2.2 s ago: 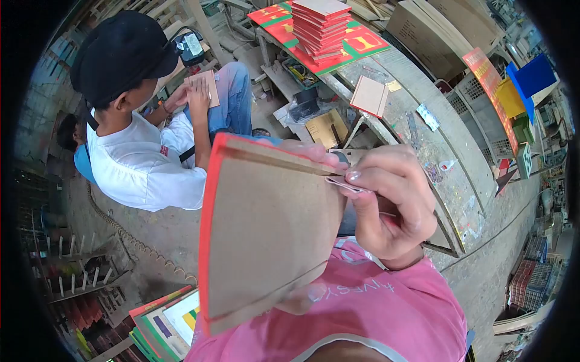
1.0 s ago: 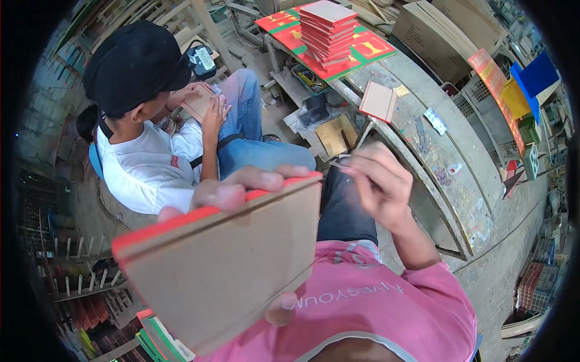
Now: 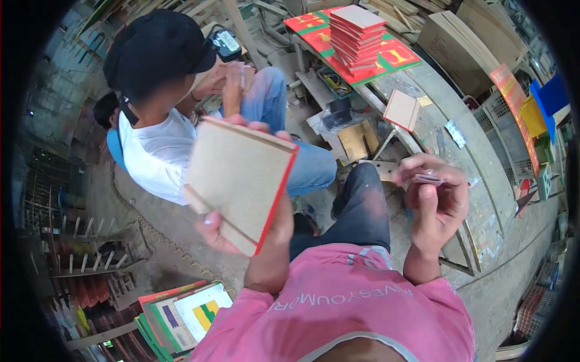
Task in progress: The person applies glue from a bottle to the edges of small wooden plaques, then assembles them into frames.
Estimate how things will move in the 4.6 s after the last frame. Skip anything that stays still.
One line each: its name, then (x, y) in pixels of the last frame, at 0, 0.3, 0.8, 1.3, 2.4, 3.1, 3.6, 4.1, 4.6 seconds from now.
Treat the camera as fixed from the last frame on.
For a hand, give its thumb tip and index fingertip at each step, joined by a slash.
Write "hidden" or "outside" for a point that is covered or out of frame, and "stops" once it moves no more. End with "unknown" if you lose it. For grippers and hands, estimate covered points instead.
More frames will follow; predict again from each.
grooved wooden plaque with red edges: (240, 184) (300, 187) (315, 193) (310, 197) (302, 198) (292, 205) (276, 235) (304, 243) (303, 271)
folded dark red sandpaper: (428, 179) (408, 179) (425, 169) (407, 200) (417, 177) (421, 192) (423, 217) (436, 234) (448, 256)
left hand: (208, 227)/(206, 128) (252, 205)/(311, 128) (275, 214)/(330, 134) (261, 227)/(305, 128) (259, 233)/(294, 129) (252, 244)/(296, 133) (308, 299)/(263, 155) (299, 259)/(279, 212) (252, 261)/(259, 265)
right hand: (411, 186)/(420, 171) (361, 226)/(410, 144) (398, 187)/(423, 138) (368, 199)/(395, 182) (379, 178)/(411, 161) (372, 218)/(391, 166) (379, 233)/(401, 206) (370, 240)/(418, 214) (369, 247)/(410, 230)

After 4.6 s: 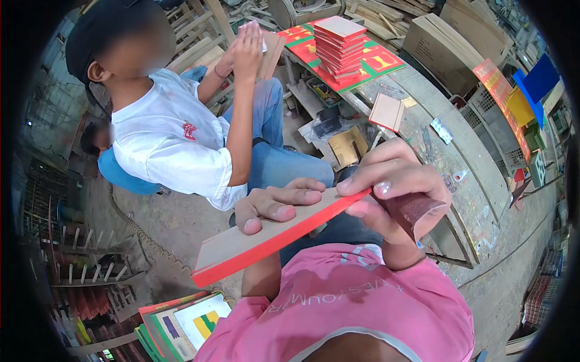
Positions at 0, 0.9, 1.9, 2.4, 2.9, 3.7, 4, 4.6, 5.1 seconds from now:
grooved wooden plaque with red edges: (281, 233) (281, 229) (268, 207) (265, 209) (195, 226) (276, 229) (317, 214) (296, 217) (290, 220)
folded dark red sandpaper: (413, 212) (399, 184) (388, 186) (369, 178) (362, 165) (454, 146) stops
small white glue bottle: (459, 176) (459, 176) (459, 176) (459, 176) (459, 176) (459, 176) (459, 176) (467, 170) (423, 125)
left hand: (240, 236)/(243, 230) (275, 235)/(230, 238) (289, 241)/(242, 202) (293, 236)/(278, 208) (239, 227)/(205, 202) (273, 235)/(264, 223) (313, 217)/(303, 201) (294, 220)/(284, 209) (288, 224)/(274, 214)
right hand: (338, 210)/(369, 187) (350, 206)/(381, 154) (346, 180)/(367, 153) (356, 183)/(363, 166) (343, 168)/(344, 152) (441, 145)/(449, 143) (346, 208)/(340, 205) (459, 168)/(465, 176) (421, 128)/(428, 122)

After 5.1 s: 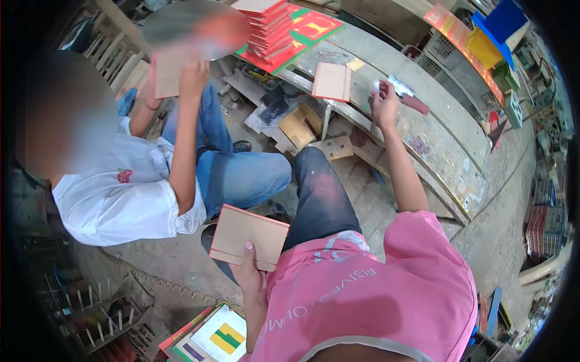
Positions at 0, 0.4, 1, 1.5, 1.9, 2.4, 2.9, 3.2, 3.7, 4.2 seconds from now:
grooved wooden plaque with red edges: (249, 237) (244, 244) (254, 223) (312, 103) (312, 99) (304, 170) (345, 174) (347, 180) (362, 187) (357, 179)
left hand: (247, 244)/(233, 234) (242, 252)/(227, 241) (246, 227)/(235, 215) (238, 226)/(241, 216) (238, 233)/(234, 221) (318, 178)/(314, 158) (351, 187)/(350, 167) (352, 191)/(350, 174) (344, 188)/(339, 166) (346, 195)/(349, 182)
right hand: (375, 91)/(382, 82) (363, 88)/(373, 76) (295, 213)/(285, 207) (332, 120)/(329, 114) (340, 109)/(338, 101) (339, 180)/(362, 138) (376, 184)/(379, 169) (376, 192)/(382, 174) (375, 203)/(374, 177) (380, 215)/(381, 177)

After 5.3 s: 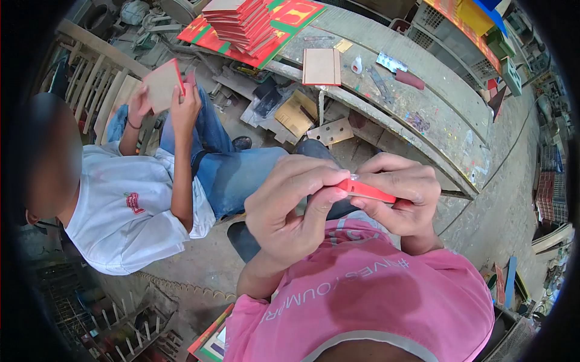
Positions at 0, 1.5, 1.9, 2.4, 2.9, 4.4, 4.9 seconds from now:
grooved wooden plaque with red edges: (353, 188) (318, 189) (317, 190) (317, 195) (325, 180) (332, 186) (329, 179)
left hand: (343, 191)/(335, 174) (359, 201)/(349, 182) (358, 197)/(350, 182) (366, 201)/(351, 184) (340, 180)/(334, 167) (289, 149)/(291, 145) (260, 161)/(273, 144)
right hand: (358, 200)/(351, 179) (359, 202)/(355, 177) (358, 205)/(354, 177) (356, 208)/(352, 181) (353, 195)/(353, 174) (371, 71)/(388, 66) (350, 64)/(358, 60)

